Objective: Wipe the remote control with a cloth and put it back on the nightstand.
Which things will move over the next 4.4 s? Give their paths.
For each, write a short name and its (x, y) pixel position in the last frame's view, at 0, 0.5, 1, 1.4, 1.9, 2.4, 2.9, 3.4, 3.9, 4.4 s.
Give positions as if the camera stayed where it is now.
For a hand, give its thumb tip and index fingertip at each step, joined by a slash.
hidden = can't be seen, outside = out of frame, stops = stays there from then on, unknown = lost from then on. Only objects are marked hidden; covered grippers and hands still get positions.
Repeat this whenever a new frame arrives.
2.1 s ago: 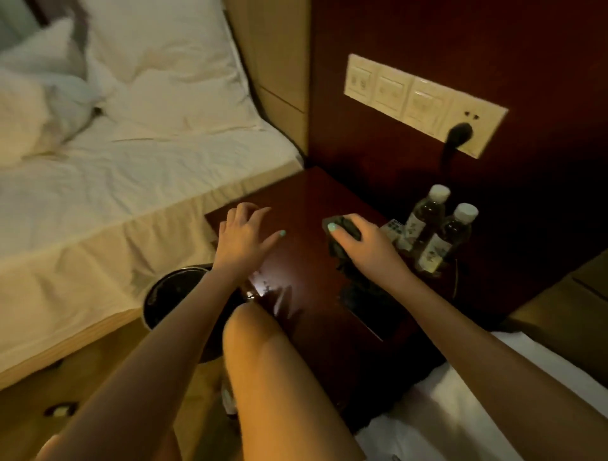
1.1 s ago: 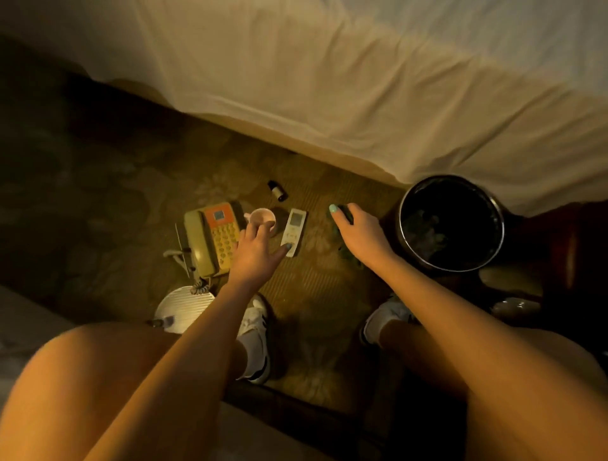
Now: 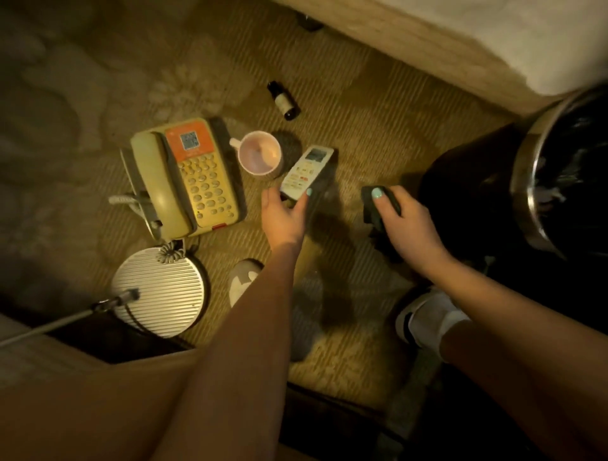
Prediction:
dark green cloth: (377, 223) (588, 277) hidden hidden hidden hidden hidden hidden hidden hidden
white remote control with display: (307, 173) (399, 129) hidden hidden hidden hidden hidden hidden hidden hidden
left hand: (305, 193)/(285, 185) (416, 142)/(375, 88) unknown
right hand: (376, 191)/(372, 200) outside/(601, 163) unknown

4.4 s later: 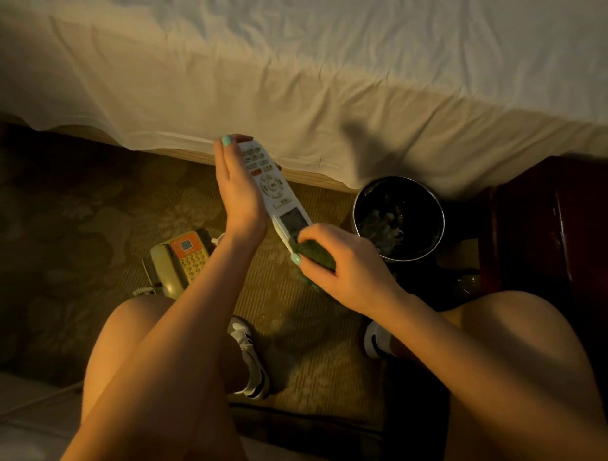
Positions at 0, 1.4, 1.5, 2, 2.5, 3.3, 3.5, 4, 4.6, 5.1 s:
dark green cloth: (314, 257) (330, 253) (343, 241) (399, 200) (360, 184) (402, 141) (374, 165) (376, 177) (335, 218) (339, 211)
white remote control with display: (277, 198) (285, 195) (294, 194) (347, 195) (333, 196) (367, 190) (353, 173) (368, 209) (341, 251) (350, 235)
left hand: (231, 140)/(253, 145) (225, 157)/(244, 152) (240, 156)/(254, 154) (337, 206)/(324, 184) (336, 178)/(339, 215) (365, 192)/(363, 215) (349, 184)/(350, 201) (321, 170)/(341, 194) (303, 159)/(332, 181) (315, 171)/(327, 187)
right hand: (296, 258)/(299, 240) (325, 217)/(324, 219) (336, 205)/(336, 211) (408, 159)/(402, 158) (383, 150)/(375, 133) (406, 132)/(391, 135) (359, 157)/(367, 147) (344, 181)/(354, 166) (311, 242)/(319, 196) (320, 237)/(330, 180)

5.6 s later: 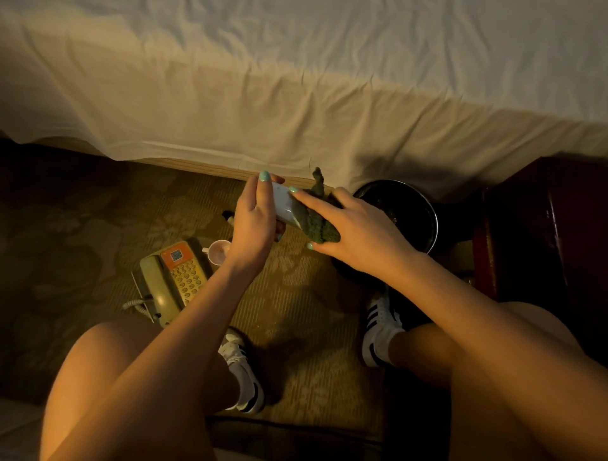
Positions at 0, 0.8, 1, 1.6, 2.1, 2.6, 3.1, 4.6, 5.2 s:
dark green cloth: (319, 219) (357, 209) (354, 213) (317, 216) (342, 226) (356, 229) (464, 273) outside outside
white remote control with display: (296, 209) (315, 200) (319, 208) (317, 211) (314, 213) (331, 207) (505, 276) outside outside
left hand: (267, 173)/(286, 185) (253, 165)/(276, 174) (263, 172)/(284, 184) (295, 178)/(308, 191) (269, 168)/(290, 182) (305, 175)/(311, 179) (377, 197)/(401, 207) outside outside
right hand: (308, 242)/(295, 180) (336, 219)/(344, 184) (333, 223)/(347, 189) (297, 242)/(304, 174) (323, 240)/(331, 189) (328, 240)/(336, 194) (447, 222)/(436, 220) outside outside

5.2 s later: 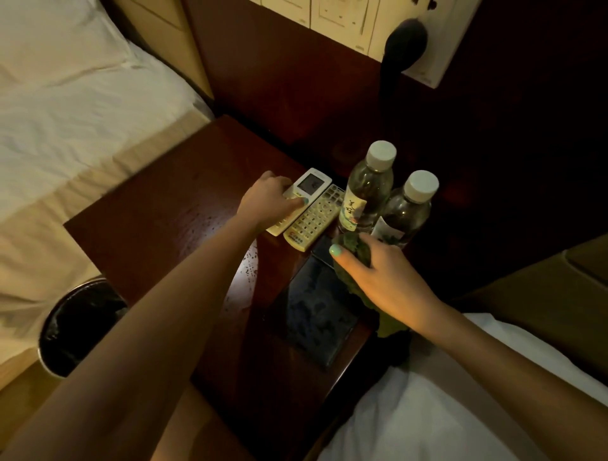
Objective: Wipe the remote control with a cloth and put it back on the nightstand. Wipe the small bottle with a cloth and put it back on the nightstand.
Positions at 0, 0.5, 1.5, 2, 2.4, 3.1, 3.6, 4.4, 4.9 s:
dark green cloth: (355, 268) (287, 263) outside outside outside outside outside outside outside
white remote control with display: (298, 201) (266, 236) hidden hidden hidden hidden hidden hidden hidden
left hand: (303, 195)/(292, 185) (182, 202)/(163, 180) outside outside outside outside outside outside outside
right hand: (334, 246)/(334, 247) (230, 257)/(257, 251) outside outside outside outside outside outside outside

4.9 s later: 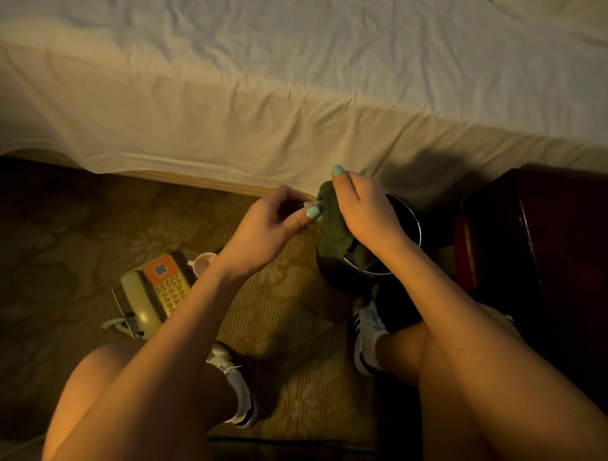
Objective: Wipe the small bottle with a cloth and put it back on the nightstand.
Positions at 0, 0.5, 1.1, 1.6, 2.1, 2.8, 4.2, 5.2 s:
dark green cloth: (333, 223) (325, 216) (329, 220) (333, 218) (326, 194) (328, 177) (336, 229) (328, 235)
small dark bottle with cream label: (313, 207) (304, 202) (307, 197) (312, 189) (321, 164) (348, 175) (314, 207) hidden
left hand: (316, 208)/(312, 204) (303, 199)/(301, 195) (297, 197)/(297, 193) (294, 191)/(300, 189) (303, 189)/(298, 189) (319, 198)/(321, 200) (310, 200)/(307, 206) (313, 200)/(303, 210)
right hand: (333, 168)/(341, 201) (311, 186)/(316, 190) (340, 166)/(316, 172) (349, 168)/(329, 170) (345, 173)/(326, 175) (348, 137)/(339, 149) (319, 221)/(317, 204) (305, 223)/(304, 210)

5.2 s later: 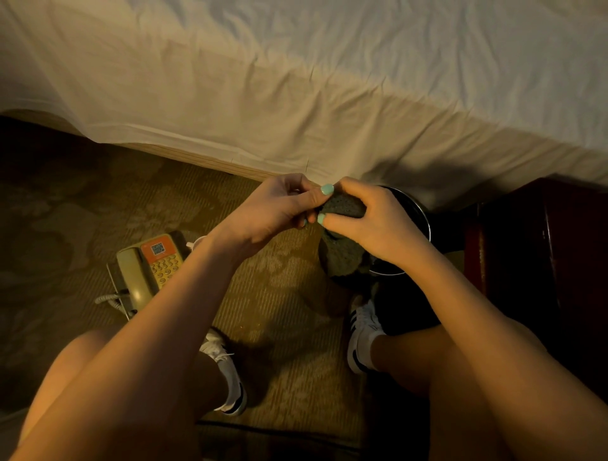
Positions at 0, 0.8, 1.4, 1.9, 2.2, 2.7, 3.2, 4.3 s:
dark green cloth: (342, 233) (342, 234) (347, 209) (369, 214) (387, 199) (371, 243) (530, 269) outside
small dark bottle with cream label: hidden (320, 195) (330, 187) (345, 184) (352, 189) (377, 215) (480, 171) outside
left hand: (330, 194)/(317, 203) (320, 182)/(315, 197) (314, 184)/(317, 185) (317, 186)/(326, 184) (314, 182)/(318, 182) (345, 194)/(348, 193) (458, 137)/(443, 136) outside
right hand: (318, 217)/(319, 203) (329, 191)/(349, 209) (370, 160)/(351, 163) (385, 155)/(365, 166) (409, 166)/(384, 168) (381, 192)/(365, 188) (571, 217)/(550, 209) outside

